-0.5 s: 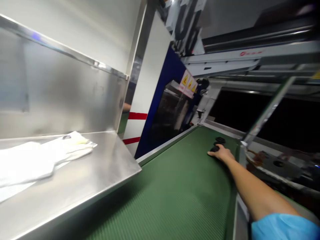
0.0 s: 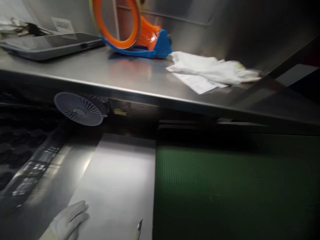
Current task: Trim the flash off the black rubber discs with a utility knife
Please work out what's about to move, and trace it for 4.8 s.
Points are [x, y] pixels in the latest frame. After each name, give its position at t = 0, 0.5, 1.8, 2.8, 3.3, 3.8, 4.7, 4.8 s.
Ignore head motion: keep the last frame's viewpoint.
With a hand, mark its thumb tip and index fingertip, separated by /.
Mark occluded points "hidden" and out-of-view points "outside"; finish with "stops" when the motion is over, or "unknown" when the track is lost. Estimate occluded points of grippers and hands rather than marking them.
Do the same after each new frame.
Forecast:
utility knife: [139, 231] [139, 231] hidden outside outside outside outside outside
stack of black rubber discs: outside outside [103, 237] [101, 239] stops

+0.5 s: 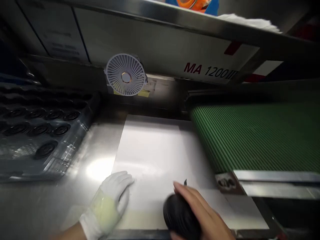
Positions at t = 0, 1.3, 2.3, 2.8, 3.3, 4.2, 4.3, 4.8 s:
utility knife: [186, 183] hidden outside outside outside outside outside outside
stack of black rubber discs: [181, 215] [160, 190] [157, 193] stops
black rubber disc: hidden hidden [116, 213] outside outside outside outside outside
left hand: [127, 192]/[134, 180] [172, 219]/[161, 181] [120, 202]/[121, 195] [98, 231]/[106, 222] outside outside outside outside/[98, 231]

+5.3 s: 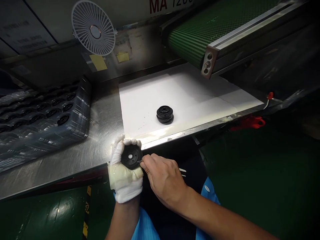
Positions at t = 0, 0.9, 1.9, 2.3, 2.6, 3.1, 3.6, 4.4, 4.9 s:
utility knife: [142, 161] [144, 158] [146, 171] [160, 223] [173, 202] [146, 156] [146, 157] [169, 154] [176, 149]
black rubber disc: [131, 157] [133, 155] [135, 163] [145, 215] [152, 213] [135, 151] [135, 148] [141, 149] [147, 159]
left hand: [123, 143]/[121, 137] [125, 141]/[125, 136] [125, 153]/[127, 140] [131, 203]/[124, 183] [140, 200]/[147, 172] [126, 139]/[129, 128] [129, 133]/[128, 129] [132, 136]/[134, 128] [150, 157]/[147, 131]
right hand: [144, 163]/[146, 169] [147, 158]/[149, 164] [149, 172]/[152, 179] [165, 224]/[170, 235] [173, 211]/[176, 219] [148, 156]/[149, 164] [148, 157]/[149, 165] [162, 154]/[165, 157] [173, 147]/[174, 150]

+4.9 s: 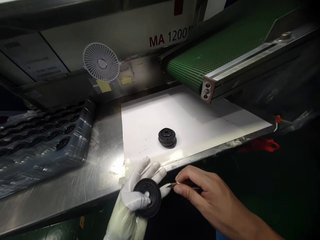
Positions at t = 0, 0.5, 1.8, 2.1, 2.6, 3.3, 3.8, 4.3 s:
utility knife: [181, 186] [173, 229] [181, 197] [196, 195] [184, 183] [155, 185] [151, 193] [153, 183]
black rubber disc: [147, 197] [146, 205] [105, 134] [108, 136] [113, 139] stops
black rubber disc: hidden hidden hidden hidden [167, 130] [141, 189] [141, 183] [138, 185]
left hand: [150, 197]/[148, 160] [146, 207]/[150, 166] [113, 132]/[113, 125] [133, 131]/[132, 128] [177, 135]/[169, 121] [135, 173]/[135, 166] [132, 170]/[134, 161] [128, 165]/[129, 160]
right hand: [177, 183]/[179, 186] [175, 216]/[182, 224] [186, 201]/[174, 191] [194, 198]/[182, 186] [186, 185]/[177, 180] [158, 188]/[161, 195] [153, 194]/[157, 201] [154, 186]/[157, 190]

